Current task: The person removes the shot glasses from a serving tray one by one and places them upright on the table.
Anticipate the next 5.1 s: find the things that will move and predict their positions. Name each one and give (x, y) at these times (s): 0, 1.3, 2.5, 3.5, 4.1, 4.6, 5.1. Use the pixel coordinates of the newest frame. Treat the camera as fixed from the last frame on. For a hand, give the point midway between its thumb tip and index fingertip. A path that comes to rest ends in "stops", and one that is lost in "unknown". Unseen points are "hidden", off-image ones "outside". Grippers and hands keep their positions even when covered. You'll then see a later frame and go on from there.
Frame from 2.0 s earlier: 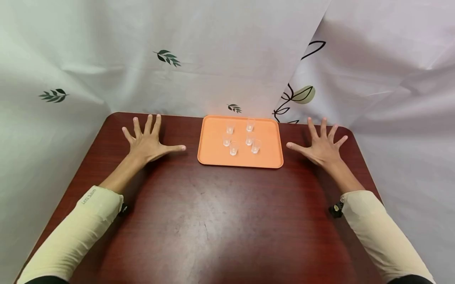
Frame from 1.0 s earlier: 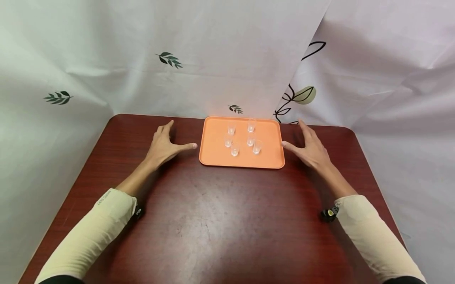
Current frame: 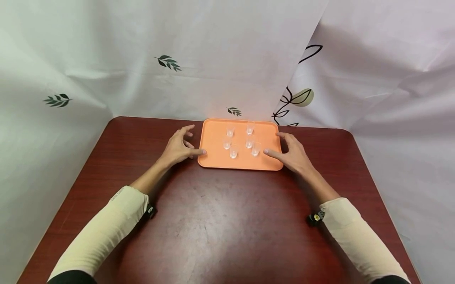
clear shot glass: (255, 149) (256, 149) (258, 149) (278, 137) (290, 131) (295, 129) (297, 129)
left hand: (196, 138) (204, 146) stops
right hand: (269, 142) (252, 148) (254, 149) (273, 136) (287, 127) (293, 124) (295, 126)

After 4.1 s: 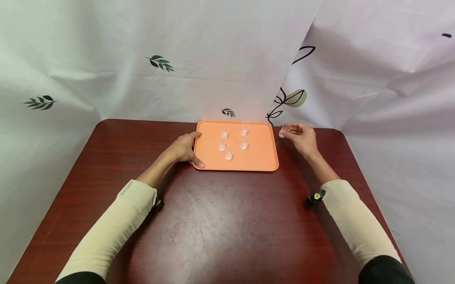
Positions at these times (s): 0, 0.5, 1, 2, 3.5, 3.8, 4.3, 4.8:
right hand: (281, 128) (287, 125) (289, 126) (292, 132) (264, 139) (256, 139) (242, 140) (241, 141)

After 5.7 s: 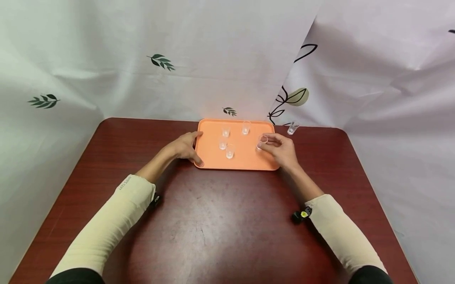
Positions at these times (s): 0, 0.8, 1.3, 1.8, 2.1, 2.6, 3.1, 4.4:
clear shot glass: (262, 143) (290, 137) (301, 135) (305, 132) stops
right hand: (258, 140) (289, 132) (301, 130) (305, 127) (306, 125) (306, 125) (307, 127) (303, 140)

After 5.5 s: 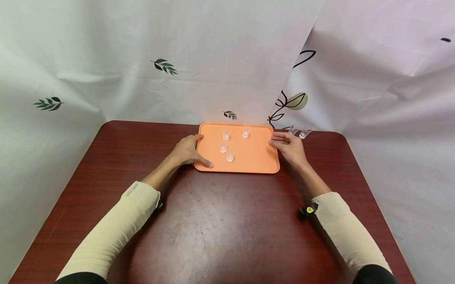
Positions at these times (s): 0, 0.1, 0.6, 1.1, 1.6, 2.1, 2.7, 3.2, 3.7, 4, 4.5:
clear shot glass: (246, 132) (246, 132) (246, 132) (246, 132) (247, 133) (246, 134) (253, 137) (259, 140) (265, 143) (267, 143) (276, 139)
right hand: (269, 137) (266, 137) (255, 133) (246, 130) (244, 128) (243, 130) (250, 133) (257, 136) (264, 138) (267, 138) (277, 135)

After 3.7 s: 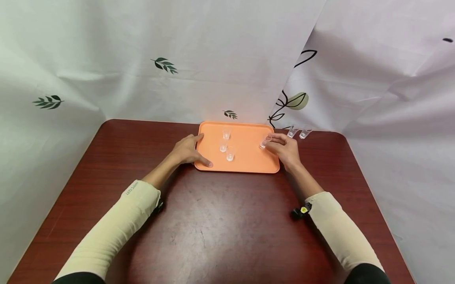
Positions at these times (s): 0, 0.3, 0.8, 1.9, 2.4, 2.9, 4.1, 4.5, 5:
clear shot glass: (265, 143) (268, 142) (276, 139) (300, 140) (309, 140) (315, 138) stops
right hand: (264, 138) (267, 138) (277, 135) (301, 136) (310, 137) (316, 135) (319, 135) (318, 138) (313, 141)

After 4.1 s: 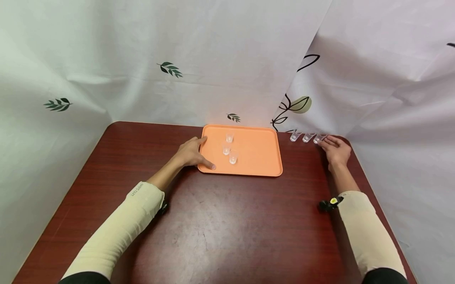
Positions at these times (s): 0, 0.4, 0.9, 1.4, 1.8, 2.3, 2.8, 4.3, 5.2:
clear shot glass: (233, 158) (233, 158) (233, 158) (233, 158) (233, 158) (233, 158) (233, 158) (235, 157) (243, 159)
right hand: (322, 138) (322, 142) (316, 144) (300, 145) (286, 145) (269, 147) (255, 152) (229, 155) (238, 156)

